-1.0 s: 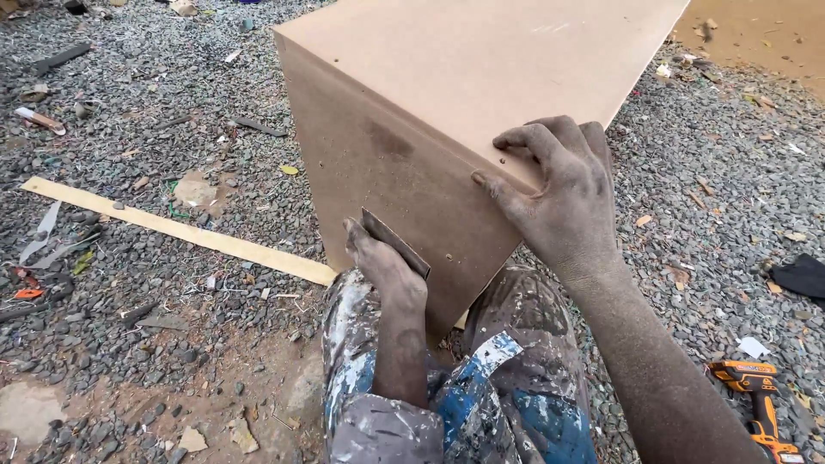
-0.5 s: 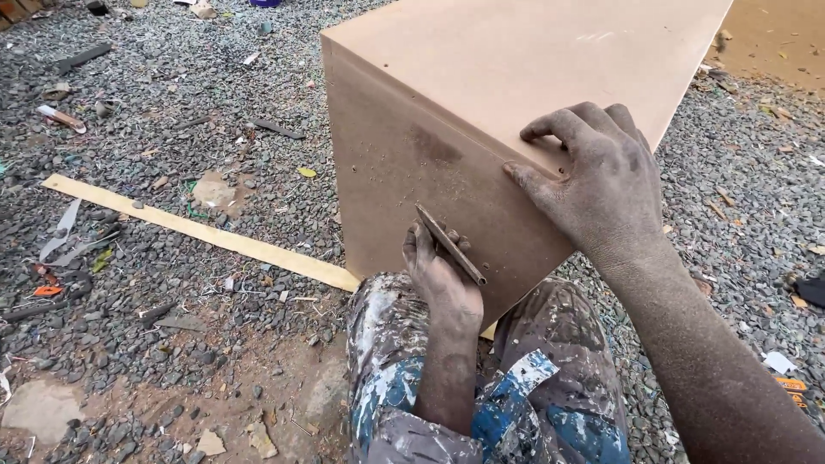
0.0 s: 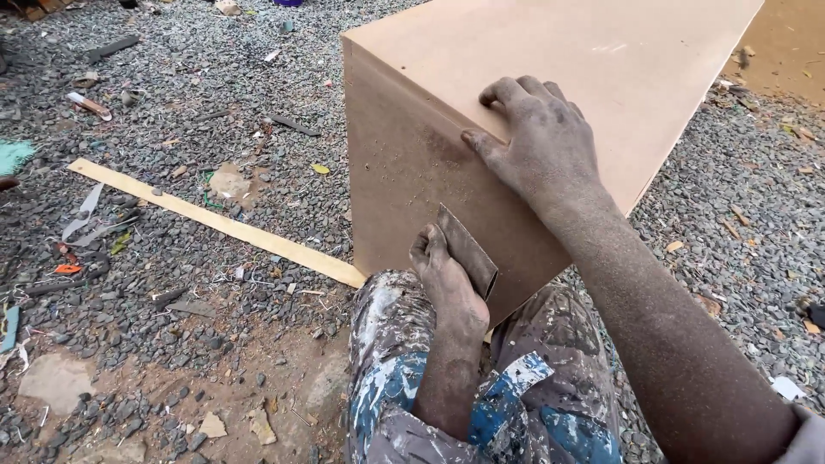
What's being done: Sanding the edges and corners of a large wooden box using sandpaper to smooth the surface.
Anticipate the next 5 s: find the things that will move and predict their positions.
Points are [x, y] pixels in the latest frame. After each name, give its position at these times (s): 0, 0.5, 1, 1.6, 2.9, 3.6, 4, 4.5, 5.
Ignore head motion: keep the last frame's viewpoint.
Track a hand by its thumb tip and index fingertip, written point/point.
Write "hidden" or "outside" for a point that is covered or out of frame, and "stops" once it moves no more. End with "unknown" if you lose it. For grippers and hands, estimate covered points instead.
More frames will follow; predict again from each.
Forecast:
folded dark sandpaper: [467, 253] [430, 174] [392, 92] [339, 46] [353, 46] [342, 26] [366, 60] [424, 64] [512, 130]
left hand: [430, 233]/[438, 230] [385, 156]/[385, 158] [414, 105]/[388, 90] [379, 79]/[350, 52] [394, 81]/[362, 51] [372, 55]/[346, 28] [385, 76]/[360, 41] [452, 110]/[444, 65] [526, 135]/[524, 98]
right hand: [474, 140]/[493, 102] [528, 186]/[511, 129] [378, 41]/[361, 24] [370, 30]/[349, 15] [384, 26]/[361, 18] [389, 21]/[365, 7] [396, 22]/[370, 6] outside outside/[515, 28]

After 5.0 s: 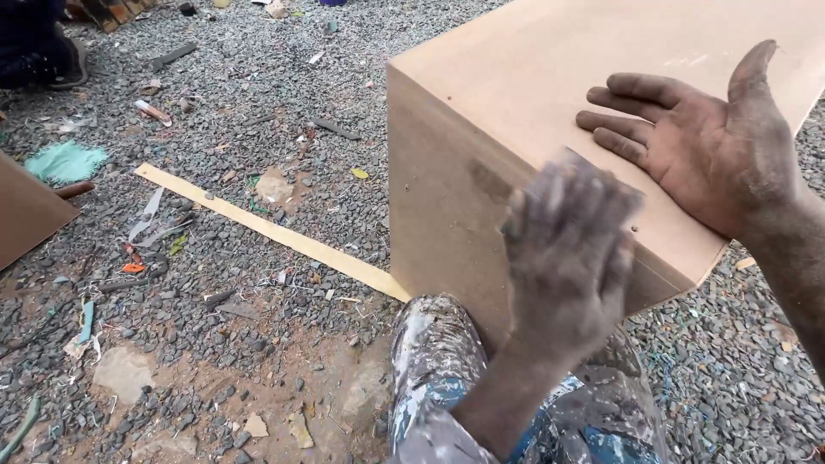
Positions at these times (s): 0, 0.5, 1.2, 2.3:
folded dark sandpaper: [593, 193] [661, 256] [741, 253] [738, 239]
left hand: [610, 202]/[612, 159] [685, 285]/[639, 214] [680, 186]/[657, 196] [645, 163]/[658, 171]
right hand: [816, 32]/[609, 81] [801, 114]/[673, 121] [807, 243]/[702, 233] [820, 244]/[699, 229]

